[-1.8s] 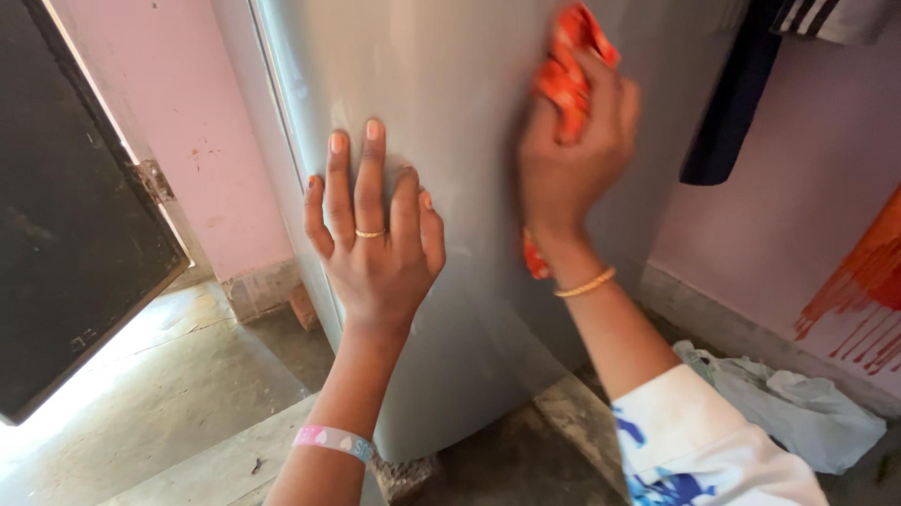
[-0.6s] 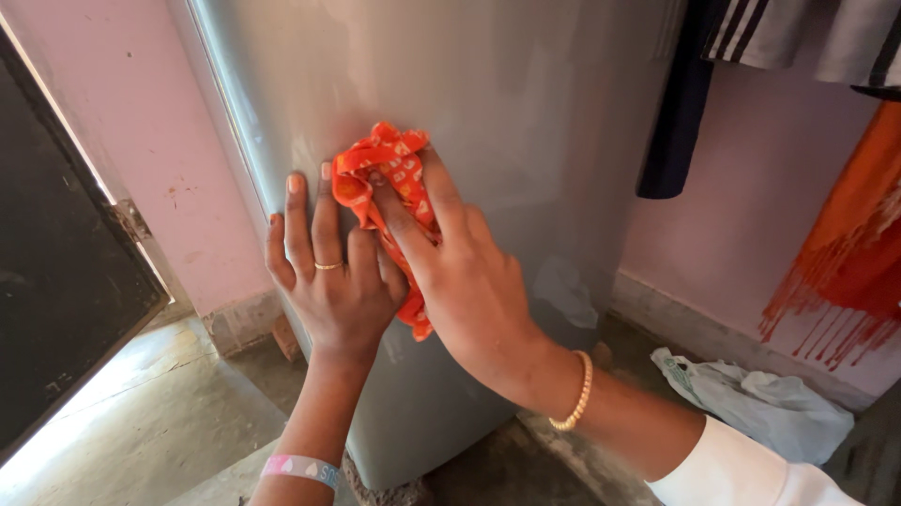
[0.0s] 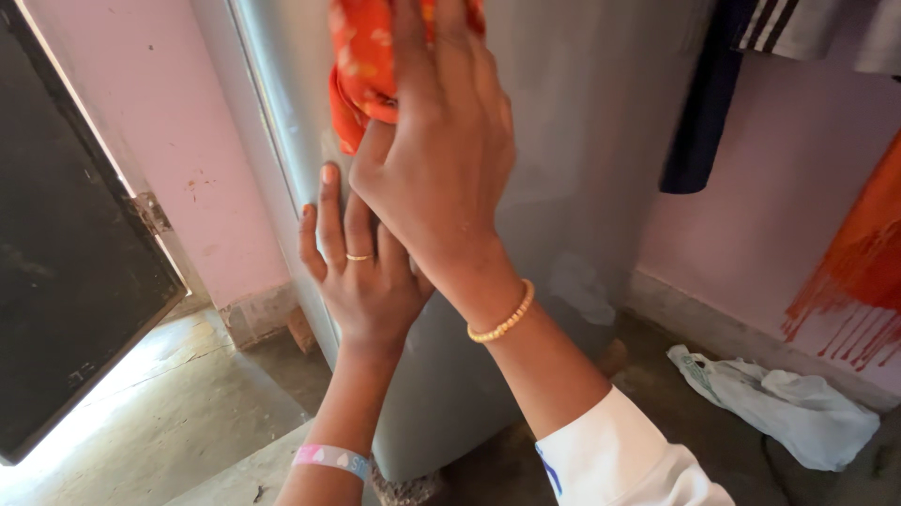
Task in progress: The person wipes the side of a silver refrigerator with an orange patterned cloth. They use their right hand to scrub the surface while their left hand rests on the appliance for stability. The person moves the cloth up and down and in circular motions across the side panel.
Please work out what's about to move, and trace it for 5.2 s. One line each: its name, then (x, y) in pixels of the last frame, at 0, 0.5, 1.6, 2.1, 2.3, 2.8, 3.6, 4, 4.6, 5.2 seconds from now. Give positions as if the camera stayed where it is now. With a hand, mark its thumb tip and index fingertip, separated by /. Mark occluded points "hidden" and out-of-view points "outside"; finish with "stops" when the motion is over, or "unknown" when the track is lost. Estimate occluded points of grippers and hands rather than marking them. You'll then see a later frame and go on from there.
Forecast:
orange patterned cloth: (373, 63) (366, 132) outside outside (487, 1) (633, 24) (624, 23) (551, 25) (685, 94) (675, 149)
left hand: (438, 212)/(390, 187) (418, 216)/(371, 187) (398, 219)/(390, 216) (393, 217)/(382, 215) (388, 221)/(375, 207) (389, 220)/(375, 210) (389, 219)/(373, 214) (382, 217)/(366, 214) (386, 217)/(365, 209) (387, 223)/(365, 214)
right hand: (394, 110)/outside (367, 183)/(411, 100) outside (513, 10)/outside (446, 56)/outside (612, 33)/outside (611, 1)/outside outside (675, 85)/(712, 99) (685, 135)/(683, 138)

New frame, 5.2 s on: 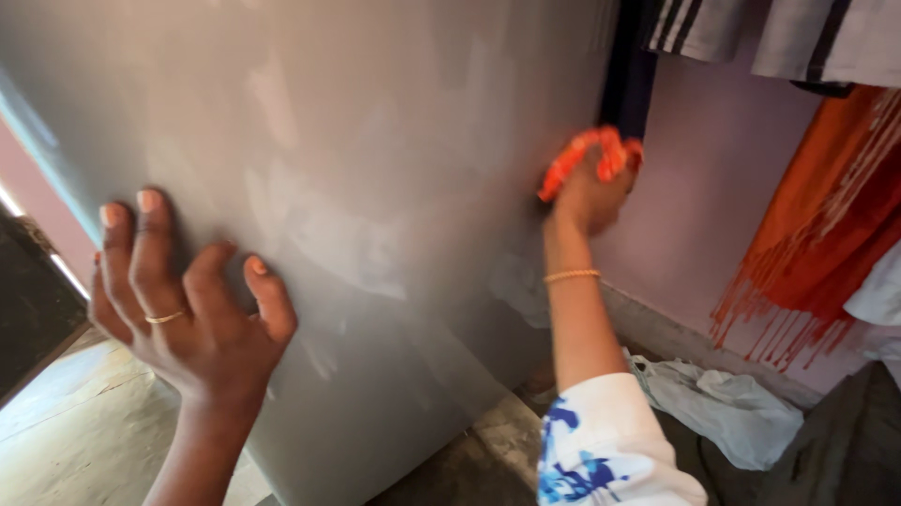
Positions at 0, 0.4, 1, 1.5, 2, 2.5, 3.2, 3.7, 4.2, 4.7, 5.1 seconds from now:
orange patterned cloth: (591, 157) (482, 75) (576, 113) (569, 204) (391, 127) (542, 166) (514, 86) (50, 97) (138, 6) (550, 86) (567, 125)
left hand: (244, 262)/(218, 252) (238, 265)/(214, 250) (237, 253)/(219, 253) (227, 261)/(213, 260) (225, 258)/(211, 257) (229, 261)/(217, 254) (232, 260)/(219, 253) (256, 251)/(207, 239) (237, 255)/(220, 245) stops
right hand: (599, 143)/(598, 146) (451, 75)/(503, 53) (557, 118)/(594, 125) (563, 192)/(589, 211) (363, 146)/(421, 130) (526, 163)/(569, 153) (502, 76)/(520, 47) (24, 145)/(60, 23) outside (539, 71)/(537, 62) (574, 106)/(568, 106)

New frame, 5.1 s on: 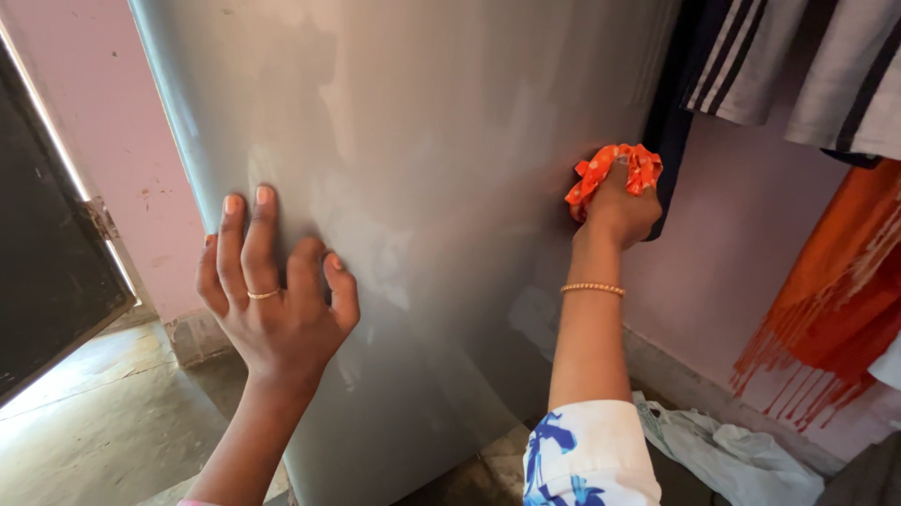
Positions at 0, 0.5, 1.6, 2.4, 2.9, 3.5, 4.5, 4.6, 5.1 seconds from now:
orange patterned cloth: (615, 171) (476, 33) (648, 157) (385, 60) (428, 92) (602, 167) (649, 129) (647, 91) outside
left hand: (322, 253)/(309, 250) (320, 248)/(311, 246) (326, 255)/(313, 247) (315, 254)/(304, 225) (316, 257)/(306, 238) (316, 260)/(311, 247) (318, 272)/(311, 259) (317, 275)/(310, 262) (324, 269)/(317, 258)
right hand: (624, 156)/(617, 155) outside (644, 152)/(652, 141) (341, 91)/(397, 42) (404, 134)/(447, 74) (592, 166)/(618, 155) (662, 114)/(663, 106) (666, 71)/(665, 61) outside

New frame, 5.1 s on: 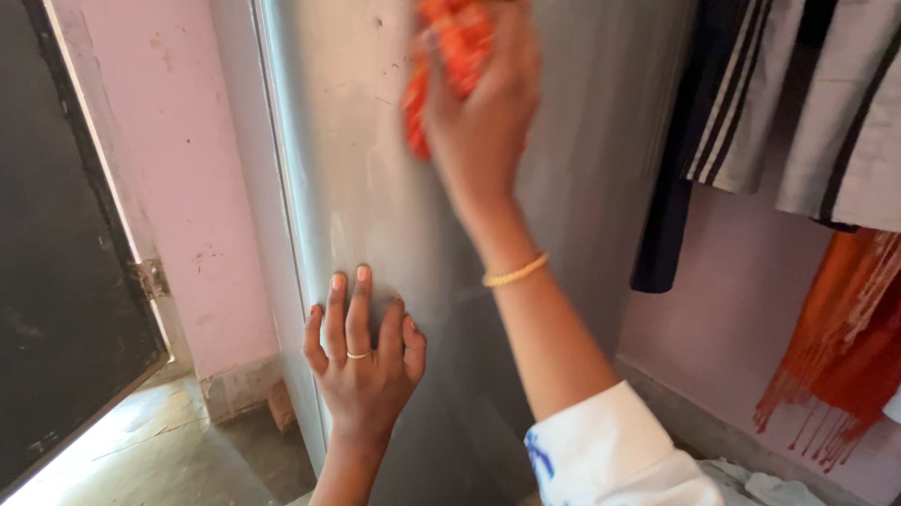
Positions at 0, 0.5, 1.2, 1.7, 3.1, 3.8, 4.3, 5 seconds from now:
orange patterned cloth: (450, 59) (402, 171) (501, 159) (356, 201) (531, 188) (465, 263) (525, 257) (526, 273)
left hand: (399, 313)/(393, 304) (408, 309)/(398, 302) (407, 305)/(400, 301) (417, 302)/(383, 290) (398, 301)/(383, 278) (427, 303)/(381, 247) (423, 305)/(386, 259) (419, 305)/(385, 256)
right hand: (432, 38)/(477, 3) (404, 223)/(412, 173) (483, 178)/(516, 141) (376, 249)/(359, 208) (525, 212)/(553, 175) (440, 290)/(468, 263) (507, 272)/(537, 252) (505, 291)/(540, 270)

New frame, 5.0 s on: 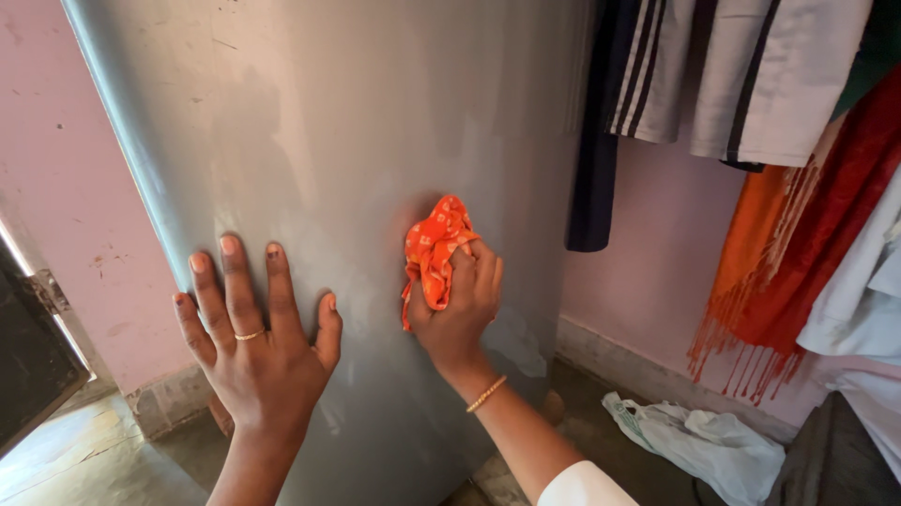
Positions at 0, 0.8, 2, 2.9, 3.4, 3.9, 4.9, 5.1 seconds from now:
orange patterned cloth: (438, 250) (357, 276) (320, 444) (357, 433) (322, 496) (418, 416) (482, 376) (493, 360)
left hand: (323, 297)/(273, 249) (321, 286)/(268, 243) (280, 277)/(179, 253) (264, 293)/(176, 255) (242, 296)/(178, 260) (255, 305)/(187, 268) (274, 312)/(244, 297) (338, 314)/(293, 265)
right hand: (420, 271)/(451, 245) (328, 292)/(359, 268) (326, 466)/(302, 442) (366, 440)/(347, 432) outside (425, 418)/(413, 422) (472, 390)/(495, 361) (481, 382)/(512, 348)

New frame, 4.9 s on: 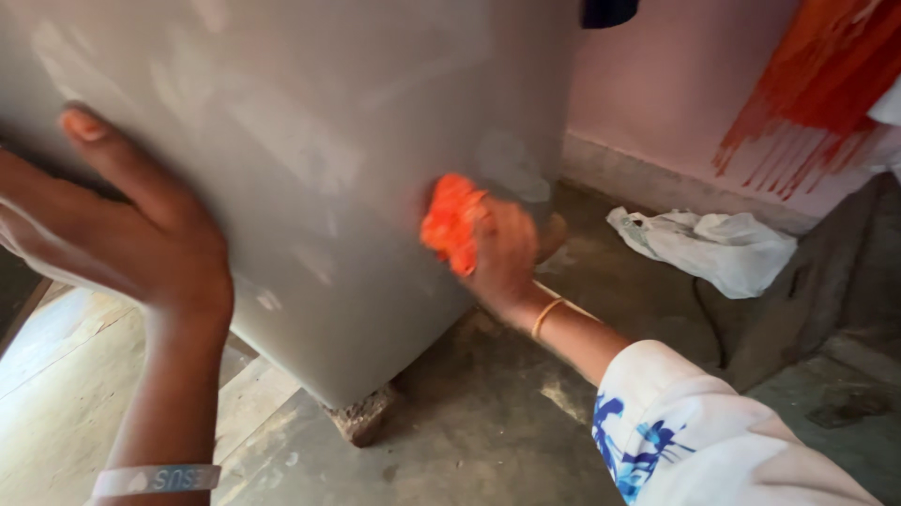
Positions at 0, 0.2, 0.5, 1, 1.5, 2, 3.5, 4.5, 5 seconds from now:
orange patterned cloth: (455, 222) (468, 202) (390, 301) (464, 276) (388, 334) (460, 230) (513, 166) (489, 123) (518, 116)
left hand: (85, 146)/(33, 130) (220, 150)/(105, 70) (242, 172)/(186, 87) (243, 168)/(179, 67) (238, 162)/(174, 56) (247, 157)/(178, 52) (265, 150)/(199, 72) (235, 139)/(157, 72) (242, 145)/(145, 69)
right hand: (446, 241)/(469, 202) (456, 231)/(490, 184) (389, 330)/(390, 295) (458, 293)/(465, 267) (392, 351)/(391, 315) (455, 252)/(471, 211) (501, 179)/(530, 142) (479, 134)/(521, 93) (507, 116)/(535, 105)

